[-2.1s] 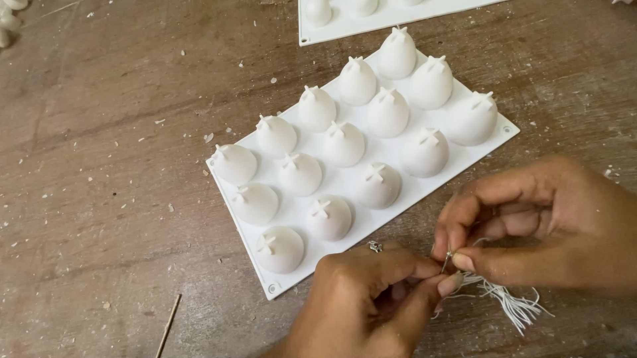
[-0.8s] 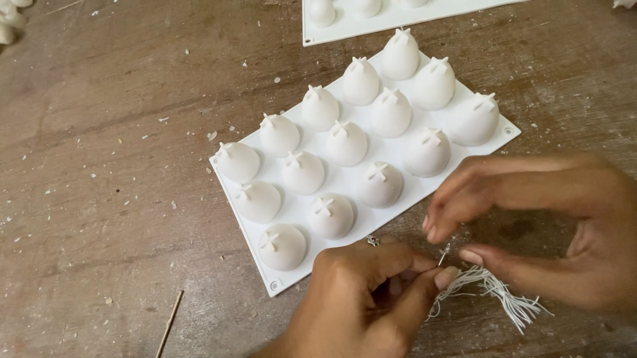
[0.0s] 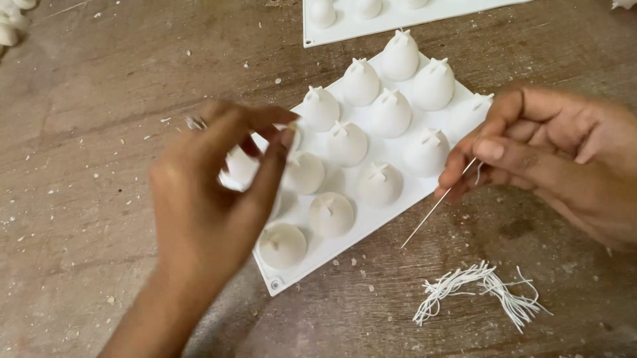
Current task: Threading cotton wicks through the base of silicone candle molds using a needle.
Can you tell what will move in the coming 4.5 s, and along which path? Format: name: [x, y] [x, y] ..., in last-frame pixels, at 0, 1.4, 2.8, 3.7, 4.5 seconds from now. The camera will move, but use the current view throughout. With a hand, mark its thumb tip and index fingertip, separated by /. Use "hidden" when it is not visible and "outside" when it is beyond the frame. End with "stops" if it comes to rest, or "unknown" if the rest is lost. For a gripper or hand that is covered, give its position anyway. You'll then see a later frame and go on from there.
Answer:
white silicone mold with egg-shaped cavities: [350, 159] [397, 186] [401, 186] [393, 184] [377, 145]
long metal needle: [438, 204] [377, 178] [348, 174] [351, 146] [354, 191]
left hand: [277, 131]/[282, 124] [366, 211]/[362, 182] [335, 246]/[318, 176] [305, 258]/[320, 233] [285, 137]/[291, 119]
right hand: [489, 141]/[478, 159] [419, 141]/[422, 125] [339, 164]/[345, 156] [352, 130]/[349, 125] [351, 82]/[353, 118]

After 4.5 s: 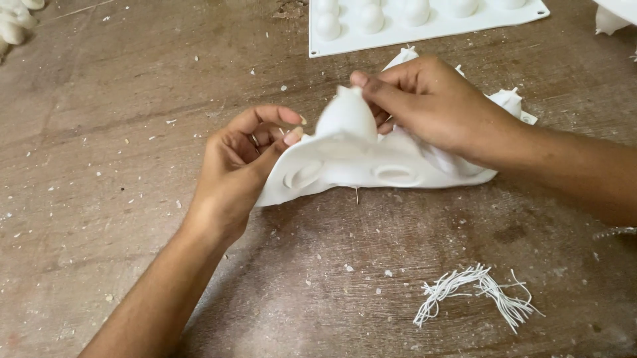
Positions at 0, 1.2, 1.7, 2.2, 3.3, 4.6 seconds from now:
white silicone mold with egg-shaped cavities: [383, 149] [354, 125] [335, 122] [329, 109] [309, 106] [312, 119]
long metal needle: [357, 195] hidden hidden [393, 308] stops
left hand: [292, 139]/[298, 122] [272, 157]/[288, 138] [265, 146]/[283, 139] [249, 145]/[268, 133] [264, 153]/[282, 148] [277, 173]/[279, 140]
right hand: [360, 87]/[360, 123] [348, 196]/[359, 195] outside/[370, 337] [360, 153]/[359, 147] [318, 119]/[323, 115] [343, 134]/[357, 137]

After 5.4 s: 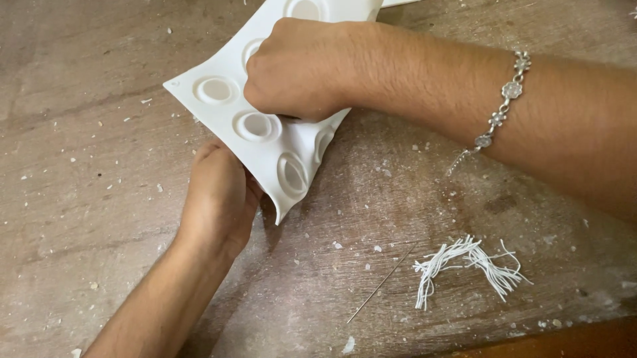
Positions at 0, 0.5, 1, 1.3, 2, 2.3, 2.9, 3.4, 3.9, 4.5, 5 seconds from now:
white silicone mold with egg-shaped cavities: [284, 99] [310, 98] [455, 95] [448, 136] [341, 103] [374, 163] [421, 164] [409, 167] [399, 160] [393, 160] [387, 158]
left hand: [245, 148]/[270, 138] [260, 142]/[289, 129] [409, 188]/[412, 129] [374, 151]/[365, 115] [335, 128]/[249, 56] [344, 187]/[324, 170] [396, 197]/[365, 163] [390, 195]/[358, 161] [372, 186]/[354, 162] [365, 188]/[336, 166] [357, 187]/[349, 176]
right hand: [291, 101]/[293, 94] [344, 114]/[358, 113] [440, 125]/[431, 114] [433, 124]/[423, 113] [366, 168]/[367, 176] [473, 202]/[427, 179] [458, 235]/[447, 211] [440, 218]/[442, 204] [418, 222]/[439, 189] [415, 212]/[434, 155] [420, 214]/[419, 195]

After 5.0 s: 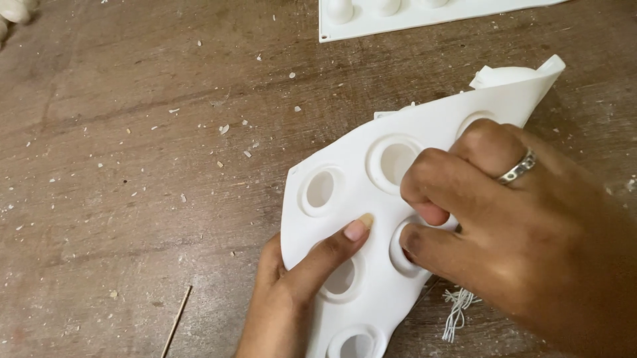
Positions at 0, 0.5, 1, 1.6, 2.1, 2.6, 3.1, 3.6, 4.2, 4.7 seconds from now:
left hand: [360, 231]/[354, 210] [374, 233]/[359, 219] [393, 254]/[382, 221] [378, 243]/[347, 224] [388, 257]/[375, 228] [375, 240]/[365, 217] [384, 249]/[374, 219] [370, 241]/[363, 213] [343, 217]/[337, 208] [347, 223]/[347, 214]
right hand: [426, 262]/[425, 242] [431, 258]/[440, 249] [422, 291]/[431, 269] [418, 288]/[430, 260] [420, 265]/[443, 257] [422, 270]/[435, 261] [412, 260]/[435, 252] [405, 260]/[413, 240] [498, 215]/[435, 205] [395, 258]/[421, 253]

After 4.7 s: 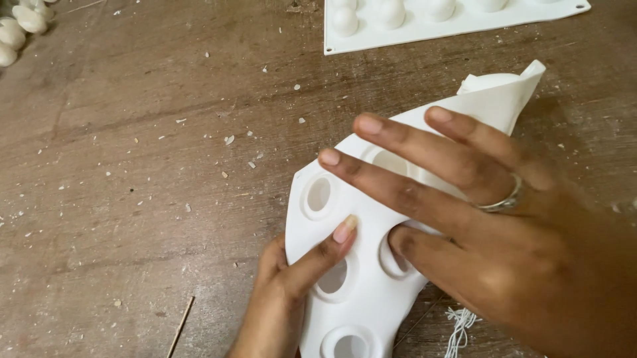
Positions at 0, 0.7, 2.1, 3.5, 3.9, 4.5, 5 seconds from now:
white silicone mold with egg-shaped cavities: [388, 209] [407, 205] [401, 215] hidden hidden [475, 159] [347, 178]
left hand: [352, 233]/[353, 222] [369, 253]/[379, 224] [347, 248]/[325, 169] unknown
right hand: [400, 270]/[426, 266] [397, 247]/[409, 259] [400, 288]/[358, 295] unknown

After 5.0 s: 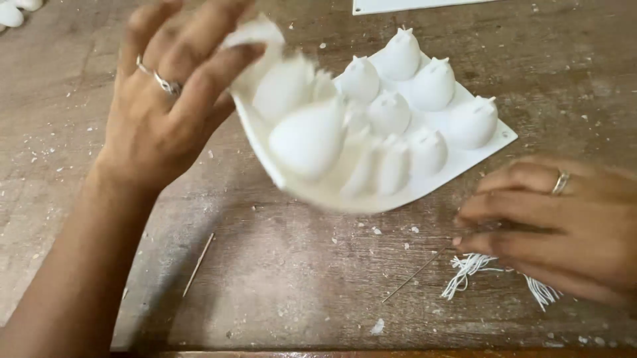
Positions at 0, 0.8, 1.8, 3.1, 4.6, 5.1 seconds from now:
white silicone mold with egg-shaped cavities: [363, 134] [345, 156] stops
long metal needle: [409, 279] hidden hidden [458, 237] [456, 216] hidden
short white cotton wick: hidden [479, 228] [468, 240] [447, 227] [458, 217] [451, 229]
left hand: [241, 95]/[245, 42] [490, 264]/[464, 198] [441, 252]/[459, 238] [447, 237]/[458, 210] [457, 241]/[465, 239] [468, 257]/[477, 246]
right hand: [498, 250]/[474, 242] [499, 239]/[489, 222] [486, 273]/[469, 236] [487, 248]/[475, 235] [487, 235]/[473, 225] [481, 250]/[474, 229]

